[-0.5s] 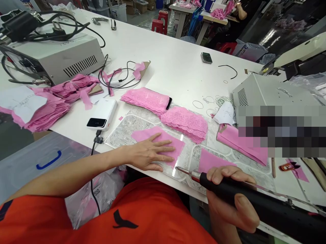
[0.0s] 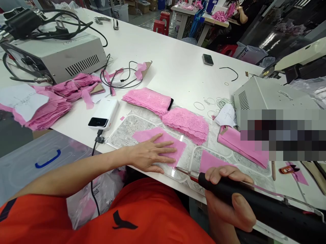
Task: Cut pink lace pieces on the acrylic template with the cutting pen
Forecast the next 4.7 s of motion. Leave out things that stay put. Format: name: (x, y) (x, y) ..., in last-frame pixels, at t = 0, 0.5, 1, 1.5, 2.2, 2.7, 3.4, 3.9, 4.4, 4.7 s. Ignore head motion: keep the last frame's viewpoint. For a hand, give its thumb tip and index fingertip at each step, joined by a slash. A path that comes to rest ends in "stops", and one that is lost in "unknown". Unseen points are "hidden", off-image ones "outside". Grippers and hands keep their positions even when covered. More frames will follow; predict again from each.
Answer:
black ultrasonic cutting pen: (265, 208) (260, 205) (241, 178) (187, 144) (177, 138) (169, 136) (163, 137) (163, 137) (164, 135) (166, 133)
left hand: (163, 174)/(175, 163) (163, 175)/(175, 163) (133, 138)/(149, 136) (126, 136)/(145, 137) (129, 134)/(148, 135) (130, 134)/(149, 135) (133, 135)/(149, 135) (132, 134)/(149, 135) stops
right hand: (236, 194)/(232, 179) (228, 190)/(226, 182) (222, 169)/(223, 152) (167, 137)/(172, 126) (158, 134)/(161, 123) (151, 132)/(153, 121) (146, 134)/(147, 124) (145, 133)/(147, 127) (143, 132)/(147, 127) (145, 129)/(149, 125)

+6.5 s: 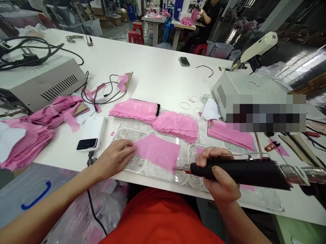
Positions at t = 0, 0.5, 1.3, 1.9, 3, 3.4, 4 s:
black ultrasonic cutting pen: (247, 172) (261, 170) (251, 150) (253, 151) (248, 151) (244, 151) (252, 150)
left hand: (132, 153)/(137, 150) (149, 156)/(154, 153) (175, 161)/(179, 156) stops
right hand: (217, 168)/(215, 157) (228, 164)/(224, 153) (221, 142)/(223, 135) (223, 142)/(225, 136) (218, 143)/(221, 139) (216, 144)/(220, 141) (220, 143)/(224, 138)

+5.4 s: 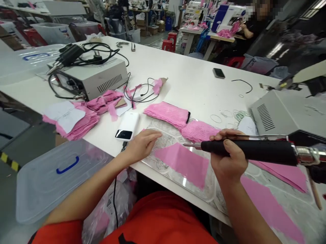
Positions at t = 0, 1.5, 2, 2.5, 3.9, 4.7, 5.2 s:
black ultrasonic cutting pen: (257, 150) (241, 143) (237, 141) (240, 145) (226, 146) (214, 145) (211, 146)
left hand: (157, 141)/(165, 139) (171, 155)/(177, 153) (172, 155)/(178, 153) (152, 155)/(160, 151) (150, 164)/(158, 158) unknown
right hand: (224, 142)/(229, 135) (212, 137)/(215, 132) (208, 135)/(212, 133) (212, 138)/(215, 133) (198, 141)/(201, 136) (189, 142)/(193, 138) (186, 142)/(189, 138)

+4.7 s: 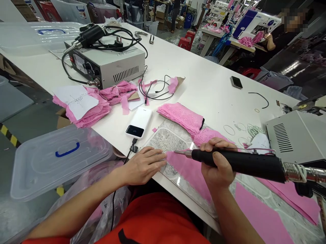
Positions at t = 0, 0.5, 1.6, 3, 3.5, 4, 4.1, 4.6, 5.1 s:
black ultrasonic cutting pen: (247, 163) (245, 164) (320, 192) (296, 181) outside (325, 198) outside outside outside
right hand: (214, 153)/(219, 149) (211, 153)/(215, 148) (268, 168)/(274, 165) (252, 162)/(258, 159) (280, 176)/(287, 173) (271, 173)/(276, 172) (273, 174)/(279, 172) (311, 198)/(316, 196) (320, 209)/(322, 203)

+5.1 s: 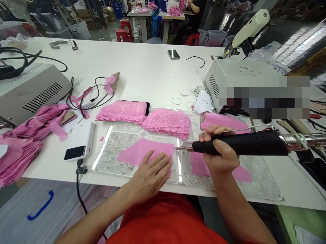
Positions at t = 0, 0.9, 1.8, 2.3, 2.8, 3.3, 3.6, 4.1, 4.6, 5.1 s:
black ultrasonic cutting pen: (247, 144) (240, 146) (241, 156) (307, 149) (297, 142) (278, 142) (274, 141) (304, 142) outside outside
left hand: (168, 174)/(174, 164) (170, 181)/(174, 172) (167, 189)/(173, 180) (190, 178)/(195, 171) (203, 171)/(203, 158) (205, 172)/(203, 158) (205, 172)/(203, 158) (204, 171)/(204, 158) (235, 176)/(232, 161) unknown
right hand: (215, 142)/(217, 135) (207, 145)/(209, 141) (207, 158)/(206, 150) (256, 145)/(258, 137) (251, 137)/(257, 131) (241, 138)/(246, 130) (238, 137)/(242, 131) (258, 135)/(264, 129) (310, 151)/(316, 144) (310, 152)/(316, 145)

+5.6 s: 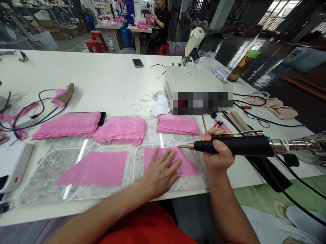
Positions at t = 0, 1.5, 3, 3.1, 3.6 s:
black ultrasonic cutting pen: (242, 146) (307, 186) (274, 171) (272, 169) (254, 158)
left hand: (181, 175)/(181, 161) (180, 177)/(186, 167) stops
right hand: (214, 143)/(218, 137) (257, 173)/(257, 165) (236, 161)/(236, 156) (235, 160)/(236, 154) (221, 152)/(224, 145)

